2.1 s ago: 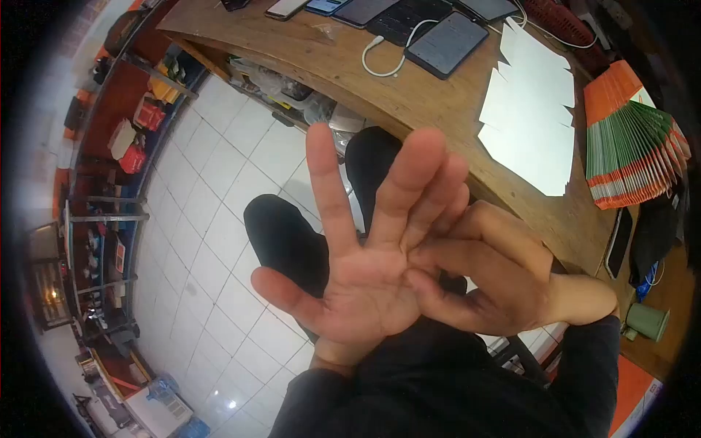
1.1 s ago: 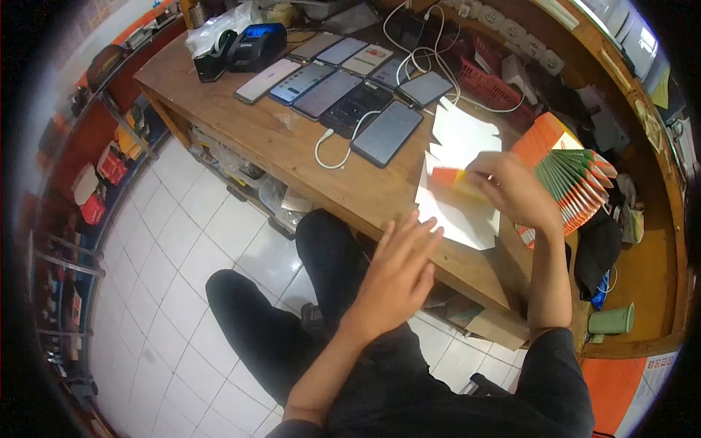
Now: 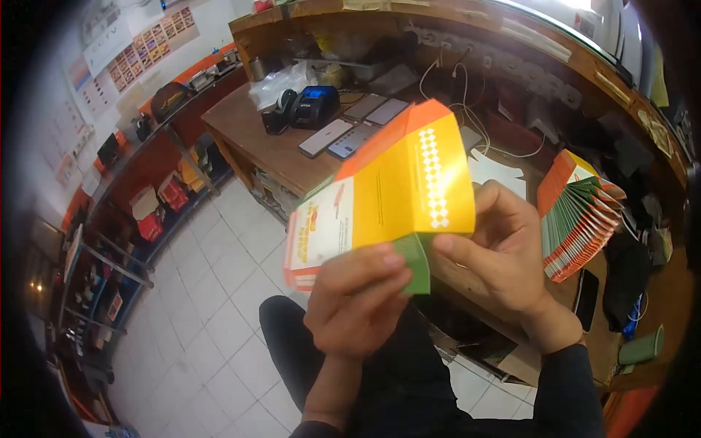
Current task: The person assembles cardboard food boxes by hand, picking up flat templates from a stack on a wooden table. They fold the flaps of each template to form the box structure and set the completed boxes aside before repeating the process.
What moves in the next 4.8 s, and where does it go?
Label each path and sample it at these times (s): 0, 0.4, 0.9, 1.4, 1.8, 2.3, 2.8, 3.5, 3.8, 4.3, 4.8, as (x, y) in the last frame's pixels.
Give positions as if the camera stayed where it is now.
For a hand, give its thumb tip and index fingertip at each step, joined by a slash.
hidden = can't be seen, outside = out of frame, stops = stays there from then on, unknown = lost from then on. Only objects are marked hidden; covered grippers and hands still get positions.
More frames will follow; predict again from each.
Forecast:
printed cardboard food box template: (386, 197) (423, 181) (486, 241) (499, 297) (508, 312) (487, 310) (440, 316) (312, 320) (303, 294) (340, 268) (356, 322)
left hand: (412, 280)/(403, 273) (406, 270)/(397, 252) (410, 302)/(407, 291) (422, 367)/(423, 361) (420, 372)/(416, 379) (409, 365)/(385, 347) (349, 321)/(331, 343) (326, 323)/(298, 315) (363, 310)/(352, 304) (388, 302)/(376, 292) (276, 391)/(315, 321)
right hand: (444, 240)/(461, 221) (426, 255)/(421, 232) (428, 304)/(423, 264) (433, 344)/(411, 312) (429, 370)/(412, 344) (439, 365)/(428, 364) (448, 306)/(444, 289) (409, 343)/(402, 332) (400, 324)/(394, 311) (408, 302)/(400, 291) (436, 256)/(351, 292)

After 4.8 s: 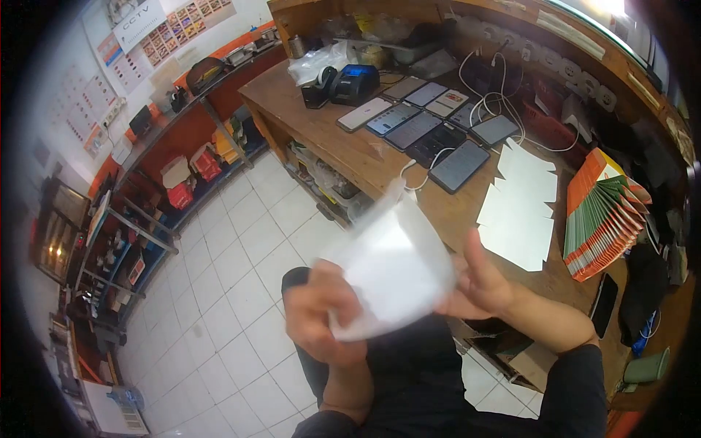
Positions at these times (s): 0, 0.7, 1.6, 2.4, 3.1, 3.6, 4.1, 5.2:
printed cardboard food box template: (392, 263) (368, 126) (508, 269) (392, 225) (333, 262) (341, 259) (347, 252) (428, 259)
left hand: (296, 341)/(345, 275) (355, 230)/(350, 229) (415, 256)/(411, 247) (369, 231)/(349, 233) (403, 252)/(390, 236) (402, 252)/(391, 233) (418, 259)/(412, 239) (415, 250)/(415, 227)
right hand: (469, 223)/(383, 253) (458, 201)/(477, 176) (435, 248)/(430, 211) (455, 201)/(470, 148) (428, 241)/(427, 221) (430, 245)/(423, 235) (425, 243)/(424, 238) (438, 240)/(429, 206)

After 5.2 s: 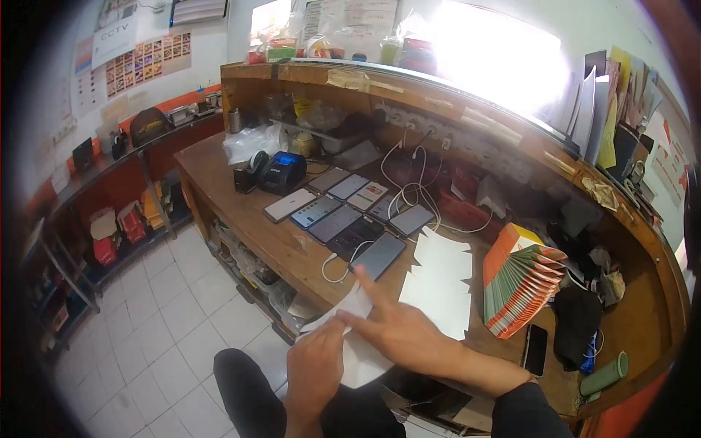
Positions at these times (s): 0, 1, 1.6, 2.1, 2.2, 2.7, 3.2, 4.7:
printed cardboard food box template: (356, 345) (317, 321) (328, 319) (332, 293) (339, 297) (378, 311) (391, 300) (313, 335)
left hand: (343, 338)/(341, 319) (268, 315)/(281, 316) (272, 336)/(260, 322) (334, 351)/(341, 343) (334, 353)/(336, 346) (346, 351)/(341, 344) (363, 349)/(357, 330) (310, 348)/(303, 339)
right hand: (364, 330)/(354, 301) (361, 326)/(344, 290) (367, 297)/(379, 300) (377, 314)/(367, 308) (373, 323)/(369, 318) (364, 343)/(361, 331) (369, 337)/(362, 320) (353, 366)/(341, 356)

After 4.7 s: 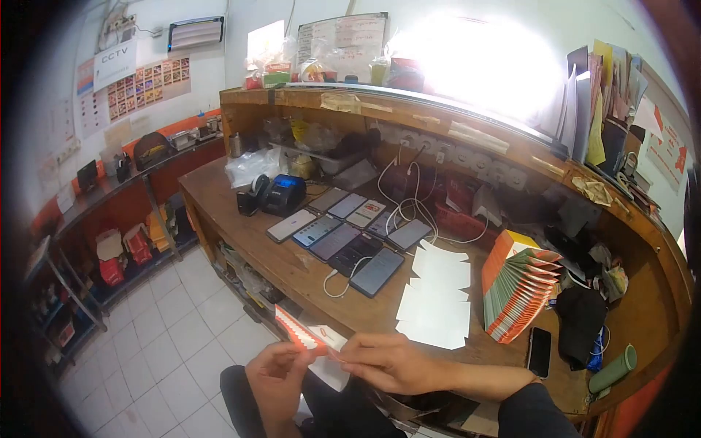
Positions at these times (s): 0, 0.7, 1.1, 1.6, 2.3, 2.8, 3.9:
printed cardboard food box template: (312, 342) (296, 351) (308, 340) (316, 328) (359, 395) (533, 203) (507, 252)
left hand: (310, 354)/(304, 347) (330, 368)/(311, 348) (333, 355)/(329, 351) (335, 355)/(325, 346) (288, 358)/(323, 356) (260, 352)/(279, 347) (333, 361)/(334, 351)
right hand: (349, 370)/(339, 361) (353, 370)/(342, 361) (353, 359)/(347, 349) (353, 366)/(345, 352) (354, 359)/(371, 366) (564, 237)/(556, 224) (499, 259)/(509, 234)

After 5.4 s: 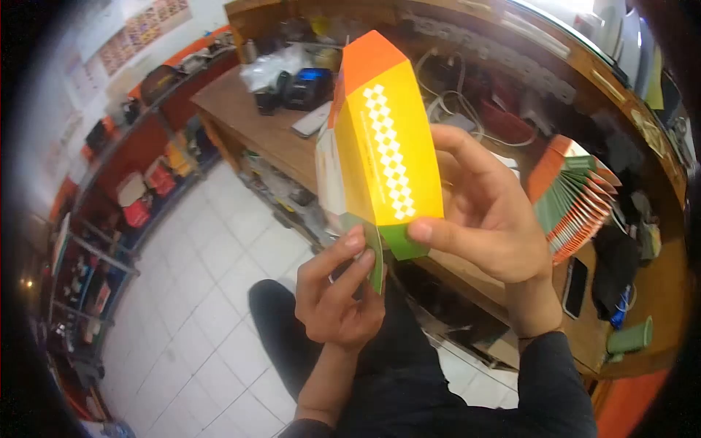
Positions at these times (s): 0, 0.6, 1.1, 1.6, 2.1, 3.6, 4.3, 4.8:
printed cardboard food box template: (378, 153) (380, 171) (387, 218) (387, 231) (346, 284) (269, 253) (279, 289) (275, 290)
left hand: (388, 254)/(372, 249) (353, 267)/(339, 258) (336, 296)/(323, 287) (340, 298)/(317, 279) (264, 288)/(239, 302) (267, 338)/(264, 302) (321, 309)/(300, 304) (314, 313)/(292, 295)
right hand: (415, 217)/(409, 144) (375, 259)/(361, 243) (360, 294)/(342, 261) (356, 289)/(345, 276) (393, 209)/(397, 186) (329, 309)/(323, 274) (339, 312)/(333, 297) (343, 310)/(329, 301)

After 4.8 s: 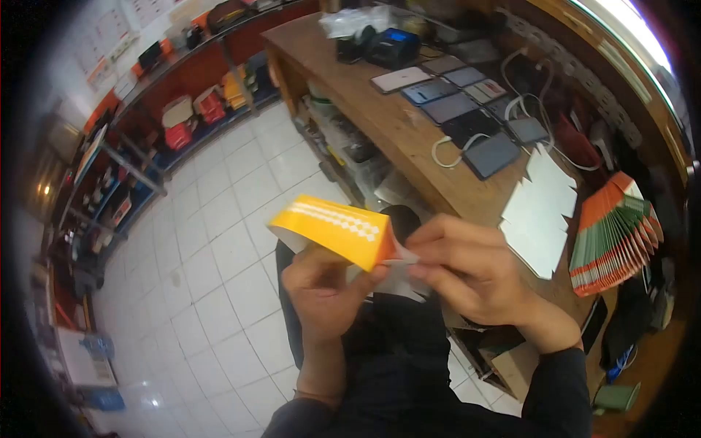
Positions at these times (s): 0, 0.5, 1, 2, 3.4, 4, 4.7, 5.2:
printed cardboard food box template: (337, 233) (389, 186) (379, 234) (474, 76) (439, 212) (349, 169) (364, 245) (374, 236)
left hand: (379, 268)/(361, 242) (384, 240)/(377, 222) (337, 276)/(348, 256) (409, 264)/(369, 229) (390, 226)/(372, 211) (330, 215)/(302, 205) (376, 215)/(345, 193) (407, 237)/(379, 206)
right hand: (418, 272)/(408, 258) (422, 248)/(424, 239) (401, 242)/(354, 242) (503, 277)/(544, 163) (419, 260)/(423, 244) (473, 191)/(479, 148) (427, 245)/(424, 246) (413, 246)/(417, 245)

